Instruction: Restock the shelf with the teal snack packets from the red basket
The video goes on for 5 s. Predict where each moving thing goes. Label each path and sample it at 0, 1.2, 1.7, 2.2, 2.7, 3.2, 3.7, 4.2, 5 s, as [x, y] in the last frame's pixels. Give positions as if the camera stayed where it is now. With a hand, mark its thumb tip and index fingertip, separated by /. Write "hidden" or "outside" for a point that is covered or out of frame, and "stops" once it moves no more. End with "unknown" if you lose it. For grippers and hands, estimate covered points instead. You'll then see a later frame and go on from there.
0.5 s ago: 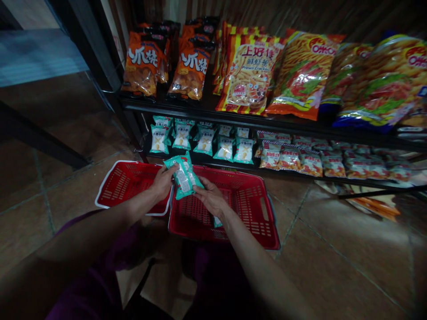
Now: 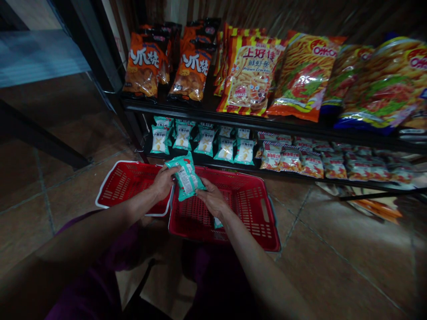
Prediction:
left hand: [182, 167]/[180, 166] [178, 163]/[179, 162] [176, 162]/[176, 164] [173, 164]/[177, 167] [173, 163]/[177, 167] [180, 167]/[178, 167] [180, 163]/[176, 165] [179, 162]/[176, 165] [174, 159]/[170, 165]
right hand: [194, 191]/[194, 179] [195, 190]/[193, 180] [197, 190]/[195, 173] [190, 191]/[188, 178] [186, 198]/[191, 174] [195, 185]/[197, 174] [195, 188]/[195, 178] [195, 189]/[197, 182] [195, 185]/[197, 182]

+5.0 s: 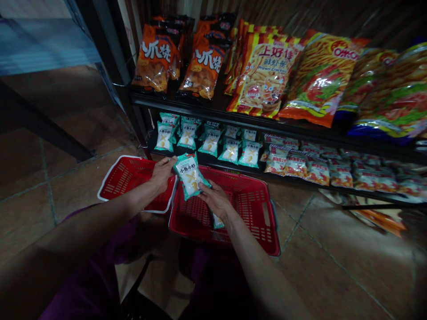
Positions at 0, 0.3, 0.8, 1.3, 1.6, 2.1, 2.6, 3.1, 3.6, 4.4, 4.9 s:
teal snack packet: [190, 175] [190, 174] [192, 172] [192, 171] [192, 171] [190, 173] [191, 176] [191, 174] [192, 172] [190, 172] [195, 167]
left hand: [179, 156]/[175, 162] [177, 156]/[174, 161] [183, 160]/[182, 160] [188, 168]/[186, 164] [188, 167]/[187, 165] [185, 168]/[186, 166] [185, 169]/[186, 169] [186, 170]/[187, 167] [191, 172]/[191, 168] [193, 177]/[190, 164] [193, 175]/[191, 160]

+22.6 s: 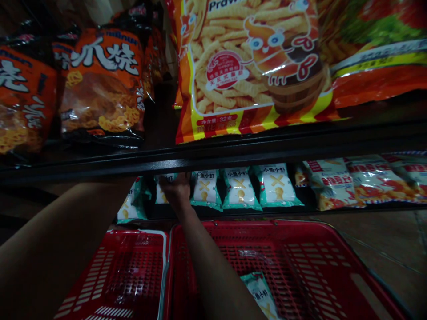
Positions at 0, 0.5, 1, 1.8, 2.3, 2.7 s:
teal snack packet: [171, 188] [170, 187] [166, 186] [163, 186] stops
right hand: [161, 176]/[180, 161] [164, 176]/[179, 161] [166, 174]/[177, 164] [160, 174]/[175, 163] [160, 183]/[179, 164] [164, 196]/[173, 176]

